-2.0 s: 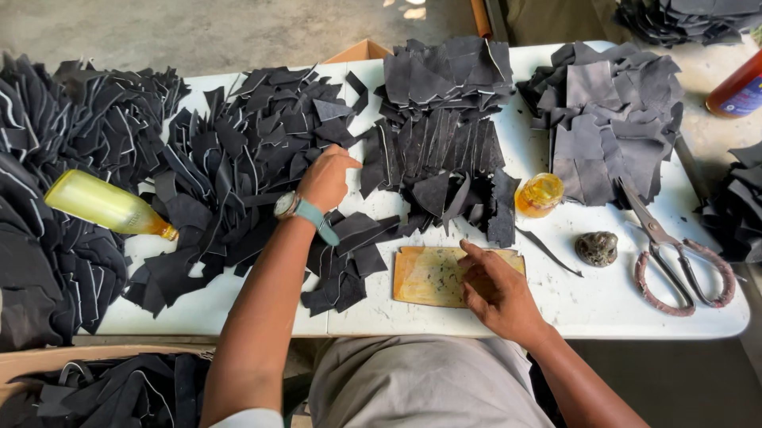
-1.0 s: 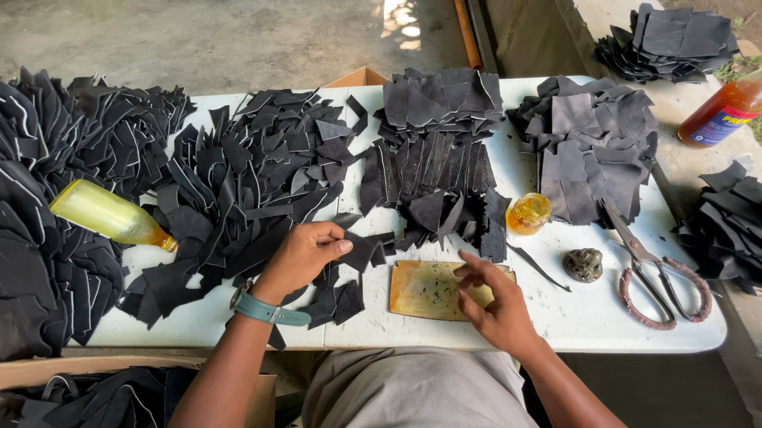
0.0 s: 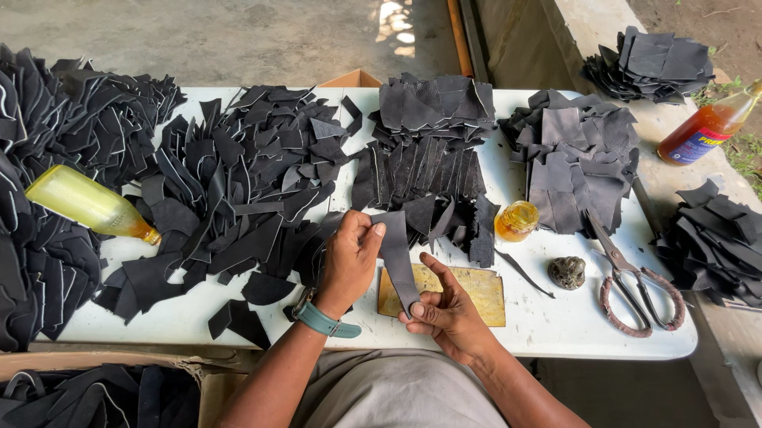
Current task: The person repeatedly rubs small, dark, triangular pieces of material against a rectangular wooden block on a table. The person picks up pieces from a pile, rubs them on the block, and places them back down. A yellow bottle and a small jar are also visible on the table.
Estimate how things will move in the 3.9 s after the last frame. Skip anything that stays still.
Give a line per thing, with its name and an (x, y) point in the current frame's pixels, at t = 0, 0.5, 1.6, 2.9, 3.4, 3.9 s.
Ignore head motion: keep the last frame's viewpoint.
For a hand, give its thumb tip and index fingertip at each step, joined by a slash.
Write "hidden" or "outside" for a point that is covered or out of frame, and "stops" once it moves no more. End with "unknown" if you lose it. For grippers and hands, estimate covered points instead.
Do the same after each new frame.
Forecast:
dark tapered leather strip: (396, 258) (397, 259) (393, 260) (398, 283) (407, 264) (413, 280)
left hand: (381, 226)/(373, 232) (381, 230)/(373, 218) (393, 248)/(371, 225) (398, 313)/(410, 253) (412, 259)/(414, 227) (414, 283)/(424, 244)
right hand: (414, 307)/(424, 259) (416, 308)/(426, 263) (439, 307)/(457, 251) (560, 228)/(578, 191) (424, 315)/(451, 249) (467, 298)/(452, 250)

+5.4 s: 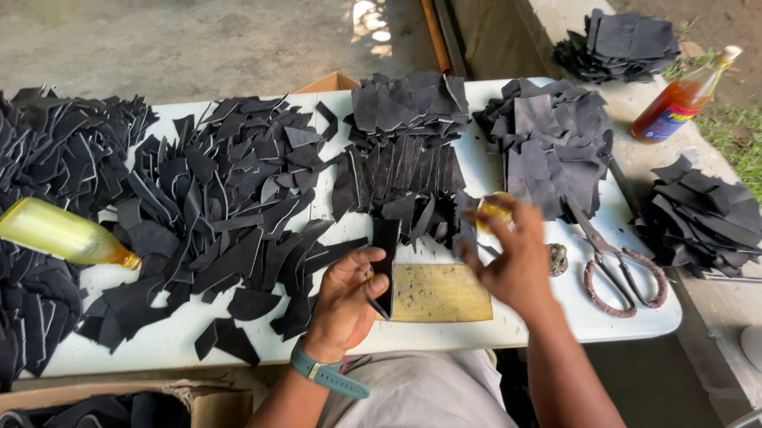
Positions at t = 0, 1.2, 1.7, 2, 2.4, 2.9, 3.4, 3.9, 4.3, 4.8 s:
dark tapered leather strip: (385, 266) (387, 258) (384, 257) (377, 251) (369, 241) (388, 262) (389, 262) (385, 263) (386, 272) (390, 285)
left hand: (382, 283)/(381, 257) (391, 284)/(387, 241) (392, 280)/(385, 233) (390, 278)/(375, 223) (384, 277)/(360, 216) (388, 298)/(384, 230) (386, 298)/(384, 233) (383, 296)/(379, 230) (382, 293)/(385, 255) (386, 304)/(399, 252)
right hand: (461, 242)/(468, 213) (486, 294)/(437, 233) (435, 330)/(402, 260) (430, 341)/(401, 272) (423, 337)/(400, 276) (429, 337)/(408, 303) (431, 330)/(412, 301) (426, 370)/(403, 341) (442, 329)/(428, 278) (430, 302)/(416, 253)

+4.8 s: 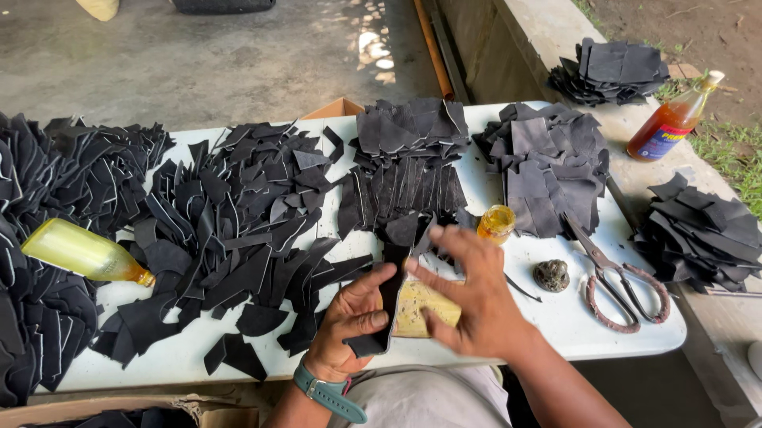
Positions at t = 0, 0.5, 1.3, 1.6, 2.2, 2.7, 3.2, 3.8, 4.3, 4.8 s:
dark tapered leather strip: (388, 297) (380, 296) (321, 178) (343, 203) (337, 213) stops
dark triangular leather piece: (345, 269) (345, 269) (345, 269) (345, 269) (345, 269) (345, 269) (348, 268) (361, 280) (386, 294) (391, 306)
left hand: (386, 317)/(398, 266) (378, 295)/(371, 264) (332, 189)/(325, 184) (342, 210)/(336, 205) (318, 230)/(318, 207) (321, 227)/(318, 212) (341, 282)/(338, 269) (359, 271)/(349, 249) (381, 295)/(385, 279) (392, 298)/(399, 272)
right hand: (428, 314)/(413, 267) (392, 333)/(398, 262) (412, 324)/(419, 260) (415, 333)/(413, 273) (419, 338)/(414, 279) (417, 340)/(414, 282) (480, 258)/(486, 227) (493, 241)/(490, 221) (523, 266)/(507, 226) (455, 332)/(422, 278)

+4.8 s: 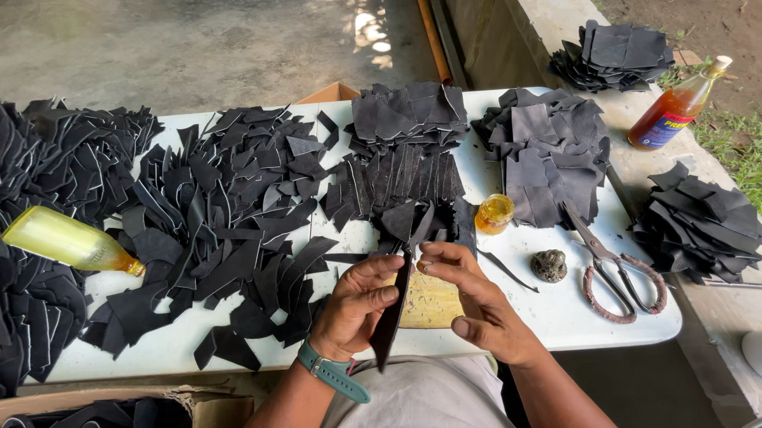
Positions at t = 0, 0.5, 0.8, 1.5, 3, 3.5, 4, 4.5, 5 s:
dark triangular leather piece: (392, 309) (388, 311) (387, 297) (392, 272) (394, 274) (398, 282) (347, 265) (433, 237) (462, 230)
left hand: (391, 291)/(399, 265) (391, 292)/(398, 263) (384, 275)/(381, 256) (391, 299)/(391, 254) (387, 311)/(394, 255) (385, 328)/(401, 267) (352, 275)/(349, 247) (420, 243)/(429, 249) (442, 225)/(459, 221)
right hand: (457, 329)/(423, 272) (440, 331)/(418, 279) (410, 359)/(419, 285) (423, 333)/(411, 282) (421, 357)/(404, 309) (434, 306)/(422, 257) (508, 243)/(527, 197) (500, 262)/(525, 212) (500, 270)/(521, 214)

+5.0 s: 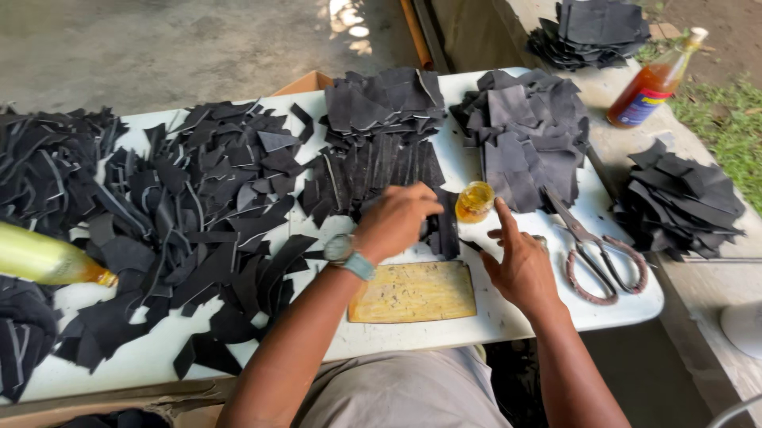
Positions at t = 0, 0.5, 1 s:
dark curved leather strip: (288, 256) (286, 251) (287, 240)
left hand: (423, 213)/(440, 209) (285, 256)/(271, 247) (288, 233)/(271, 213)
right hand: (484, 256)/(502, 199) (486, 219)/(487, 182) (480, 225)/(478, 203)

